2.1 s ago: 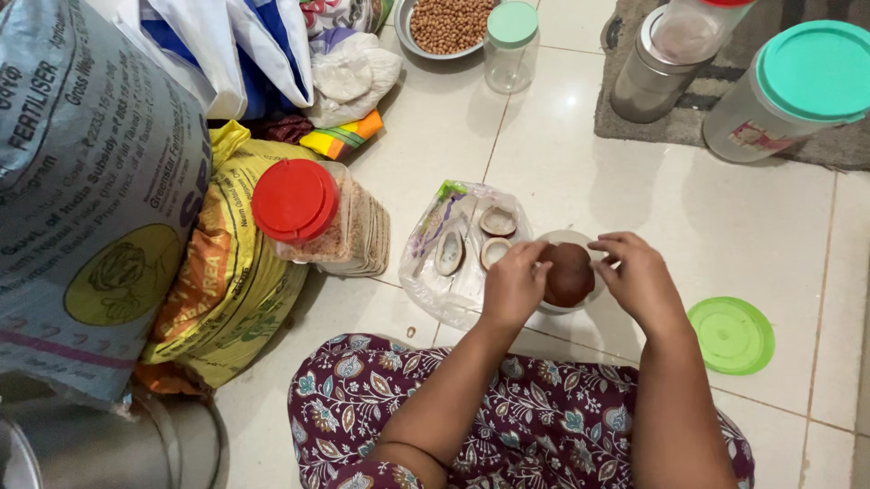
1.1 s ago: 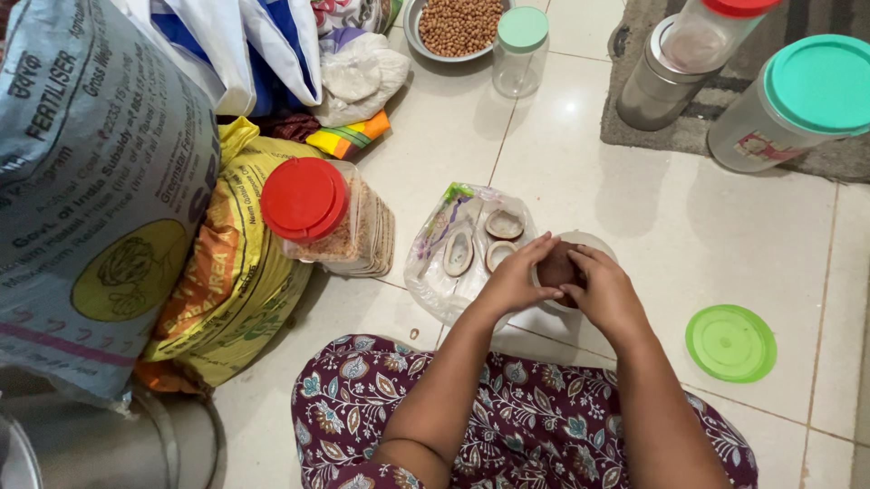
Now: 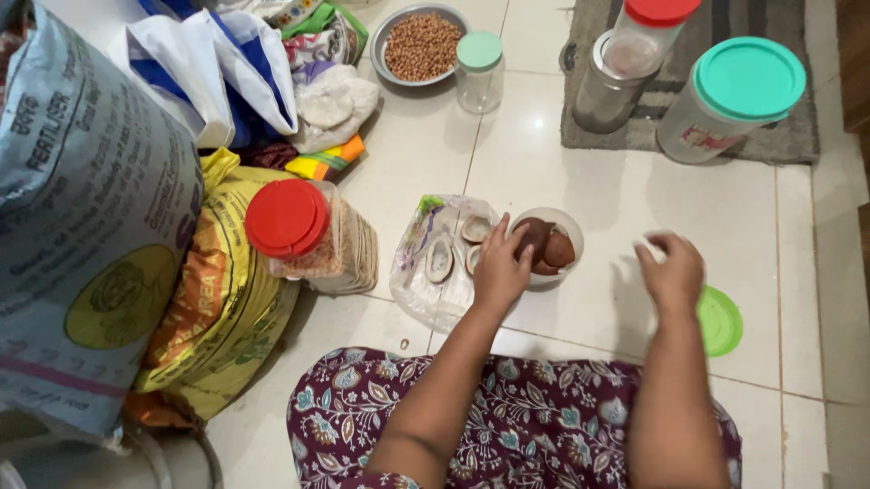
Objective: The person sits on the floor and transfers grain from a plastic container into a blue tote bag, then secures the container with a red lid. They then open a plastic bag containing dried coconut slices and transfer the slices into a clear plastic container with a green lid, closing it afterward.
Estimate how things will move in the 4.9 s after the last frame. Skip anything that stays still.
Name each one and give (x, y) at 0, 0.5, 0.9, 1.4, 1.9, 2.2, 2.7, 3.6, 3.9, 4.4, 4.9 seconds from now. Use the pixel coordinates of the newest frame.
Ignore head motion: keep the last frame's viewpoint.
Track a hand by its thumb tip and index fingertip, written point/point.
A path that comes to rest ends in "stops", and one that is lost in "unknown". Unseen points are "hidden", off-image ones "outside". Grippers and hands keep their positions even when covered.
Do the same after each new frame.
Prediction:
lime green round lid: (715, 321) (652, 273) (620, 270) (657, 221) (558, 227) (554, 240) (550, 240) (620, 233) (637, 229) (543, 259) (538, 243)
clear plastic container of dried coconut: (546, 247) (546, 247) (546, 247) (546, 247) (546, 247) (546, 247) (545, 245) (581, 252) (587, 240) (473, 278) (466, 244)
left hand: (531, 249)/(526, 225) (540, 252)/(539, 225) (539, 251)/(539, 231) (536, 237)/(533, 216) (532, 237)/(517, 219) (528, 241)/(516, 227) (524, 243)/(513, 224) (543, 255)/(525, 248) (504, 233)/(523, 211) (446, 261)/(464, 238) (461, 246)/(494, 238)
right hand: (637, 248)/(652, 238) (596, 284)/(608, 257) (586, 282)/(634, 235) (676, 240)/(688, 189) (585, 232)/(598, 212) (576, 243)/(591, 228) (573, 237)/(584, 219) (591, 258)/(621, 211) (609, 263)/(642, 194) (540, 291)/(555, 198) (541, 295)/(539, 225)

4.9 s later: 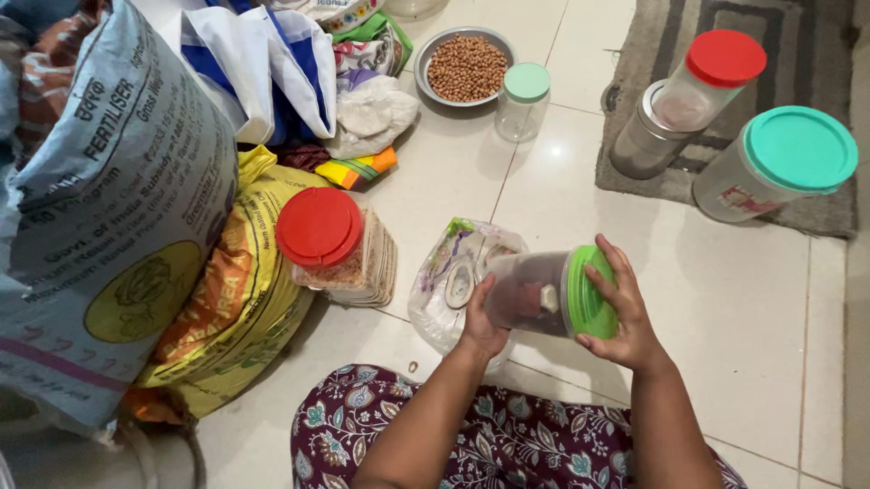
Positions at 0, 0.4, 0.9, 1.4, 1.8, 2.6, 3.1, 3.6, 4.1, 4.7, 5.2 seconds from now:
lime green round lid: (590, 292) (602, 305) (597, 312) (597, 305) (588, 302) (585, 308) (602, 298) (583, 304) (594, 300) (587, 285) (526, 230)
clear plastic container of dried coconut: (534, 292) (545, 294) (540, 301) (543, 296) (534, 295) (530, 296) (543, 290) (526, 293) (534, 291) (527, 285) (482, 234)
left hand: (488, 276)/(520, 271) (496, 283)/(509, 249) (494, 276)/(516, 262) (500, 283)/(504, 240) (491, 265)/(520, 259) (490, 270)/(509, 248) (500, 288)/(497, 233) (484, 267)/(515, 259) (493, 278)/(497, 238) (479, 275)/(494, 241) (426, 269)/(427, 257)
right hand: (575, 341)/(583, 270) (625, 291)/(619, 250) (589, 374)/(594, 273) (592, 312)/(613, 252) (568, 341)/(596, 265) (561, 363)/(587, 275) (584, 314)/(618, 244) (557, 352)/(597, 262) (569, 329)/(608, 261) (609, 277)/(596, 262) (576, 223)/(566, 223)

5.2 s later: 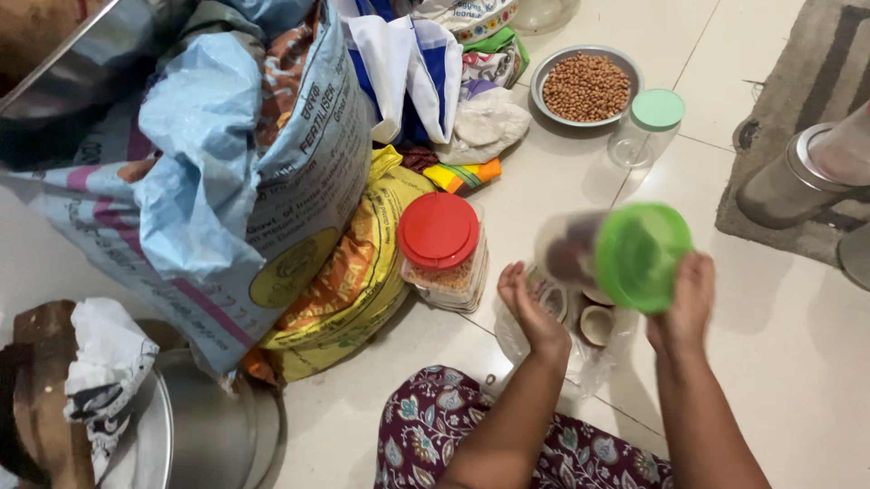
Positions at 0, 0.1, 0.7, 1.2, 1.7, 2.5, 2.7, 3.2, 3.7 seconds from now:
lime green round lid: (643, 257) (593, 208) (497, 179) stops
clear plastic container of dried coconut: (591, 253) (554, 213) (497, 200) stops
small clear jar with mint lid: (646, 130) (646, 130) (646, 130) (646, 130) (639, 137) (685, 323) (672, 322) stops
left hand: (519, 277)/(517, 265) (503, 278)/(500, 269) (535, 265)/(533, 255) (621, 291)/(607, 262) (603, 272)/(585, 248) (653, 337)/(634, 274) (644, 326)/(625, 271) (614, 305)/(610, 265) (621, 310)/(613, 260)
right hand: (690, 256)/(678, 254) (635, 214)/(631, 215) (541, 216)/(546, 201) (626, 155)/(668, 122) (625, 135)/(671, 104) (755, 329)/(740, 295) (734, 316)/(718, 295) (729, 336)/(733, 286) (725, 363)/(729, 296)

